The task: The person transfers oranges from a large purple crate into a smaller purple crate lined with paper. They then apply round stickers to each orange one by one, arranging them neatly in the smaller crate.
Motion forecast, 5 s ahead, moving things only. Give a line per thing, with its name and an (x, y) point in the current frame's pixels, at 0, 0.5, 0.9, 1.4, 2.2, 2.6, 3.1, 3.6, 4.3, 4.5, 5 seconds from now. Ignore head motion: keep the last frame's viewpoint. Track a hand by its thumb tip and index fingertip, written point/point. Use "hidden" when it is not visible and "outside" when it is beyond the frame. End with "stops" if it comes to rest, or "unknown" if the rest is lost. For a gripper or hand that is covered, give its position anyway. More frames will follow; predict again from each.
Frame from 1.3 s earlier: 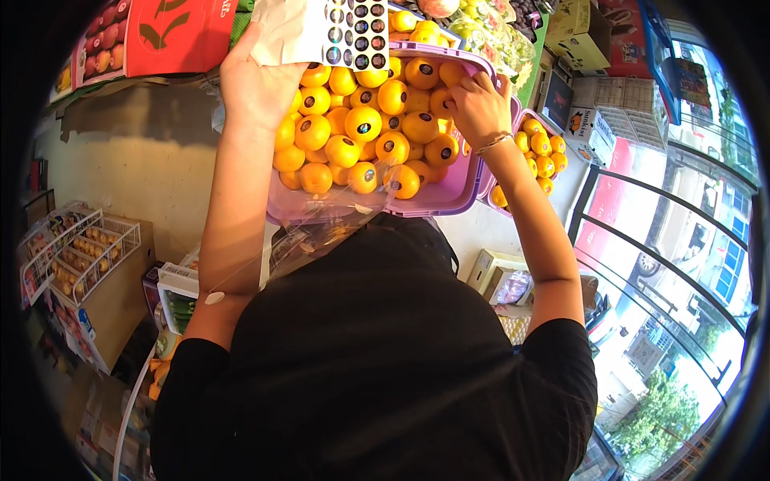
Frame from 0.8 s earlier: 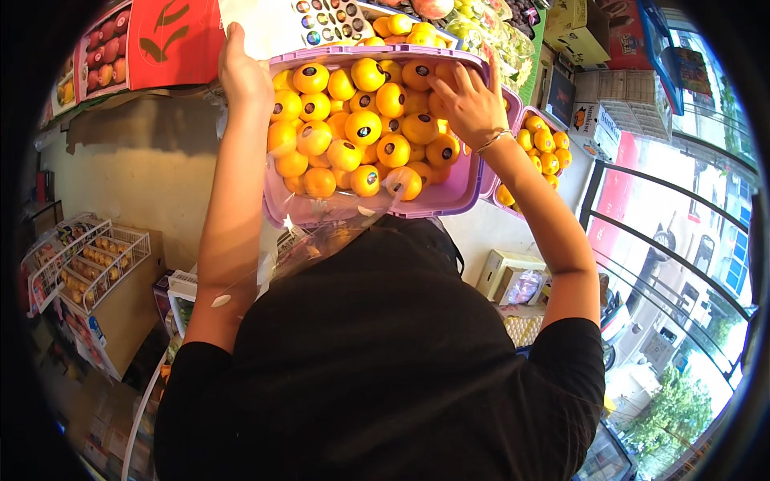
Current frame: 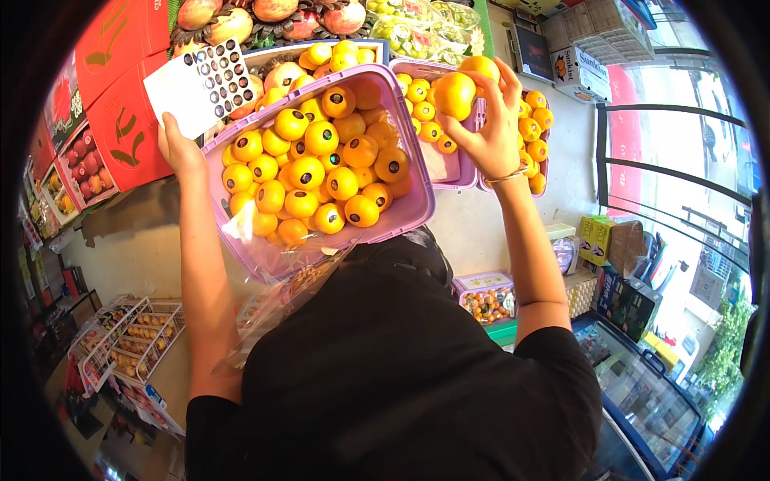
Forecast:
large purple crate of oranges: (320, 168) (323, 165) (308, 172) (310, 171) (321, 165) (320, 169) (308, 172) (306, 176) (320, 166) stops
pair of oranges: (464, 87) (424, 145) hidden hidden (421, 152) (421, 152) hidden hidden hidden hidden hidden
pair of oranges: hidden hidden (329, 119) (322, 121) (300, 128) (442, 144) hidden hidden hidden hidden hidden
handful of three oranges: hidden hidden hidden hidden hidden hidden hidden (332, 163) (323, 167) (479, 131) (447, 146)
left hand: (165, 112)/(177, 98) (178, 109)/(193, 102) (181, 110)/(195, 106) (182, 110)/(195, 105) (173, 110)/(188, 105) (174, 111)/(181, 102) (182, 109)/(195, 104) (188, 106)/(200, 101) (180, 112)/(192, 110) (176, 112)/(182, 107) (174, 112)/(183, 108)
right hand: (443, 117)/(462, 80) (418, 139)/(433, 133) (344, 142)/(340, 111) (305, 146)/(312, 104) (307, 151)/(291, 118) (435, 161)/(439, 137) (352, 168)/(335, 131) (326, 203)/(317, 148) (330, 191)/(305, 143) (460, 131)/(478, 83) (462, 130)/(471, 126)

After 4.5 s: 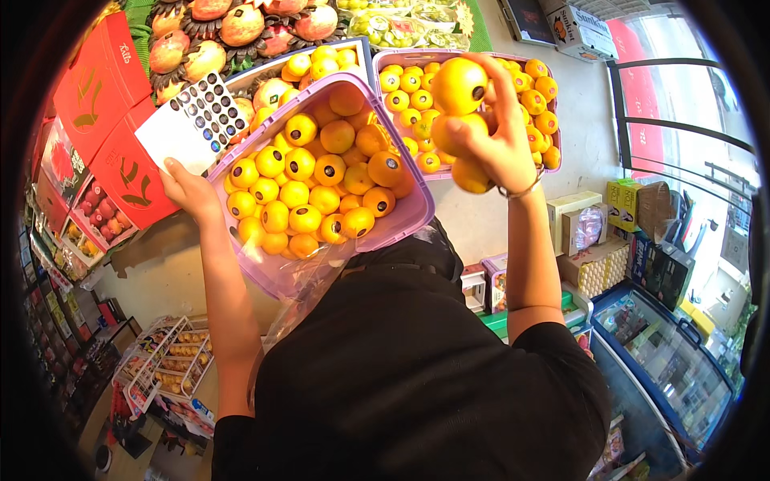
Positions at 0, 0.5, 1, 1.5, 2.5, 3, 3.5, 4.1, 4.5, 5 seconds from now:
large purple crate of oranges: (319, 183) (315, 182) (310, 185) (314, 183) (319, 181) (319, 181) (315, 182) (307, 186) (304, 190) (308, 184)
handful of three oranges: (463, 124) (450, 132) (451, 127) (451, 127) (451, 127) (451, 127) hidden hidden hidden hidden
orange with sticker: hidden hidden hidden hidden (338, 222) (334, 221) (441, 108) hidden hidden hidden
orange with sticker: hidden hidden hidden hidden hidden hidden hidden (335, 228) (336, 228) (342, 177)
left hand: (167, 159)/(173, 150) (166, 159)/(175, 152) (175, 157)/(187, 151) (174, 160)/(187, 155) (169, 161)/(179, 152) (168, 164)/(171, 155) (168, 163)/(173, 152) (176, 154)/(187, 149) (182, 150)/(192, 144) (176, 155)/(188, 150)
right hand: (444, 126)/(455, 68) (464, 113)/(472, 107) (370, 225)/(351, 203) (370, 223)/(365, 185) (341, 253)/(328, 213) (334, 256)/(323, 224) (442, 130)/(444, 116) (347, 223)/(348, 203) (338, 237)/(335, 207) (346, 186)/(364, 159)

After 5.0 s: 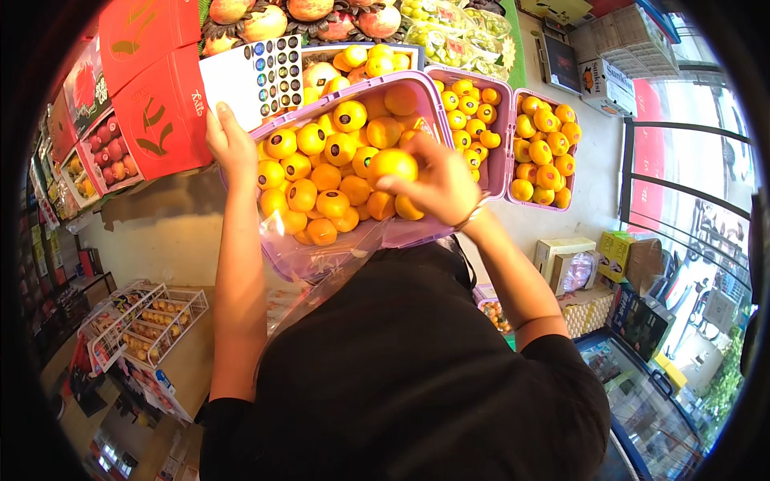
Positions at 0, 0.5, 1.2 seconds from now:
orange with sticker: (392, 170) (477, 114) hidden
right hand: (393, 179)/(412, 159) (474, 107)/(476, 108) (312, 211)/(294, 186)

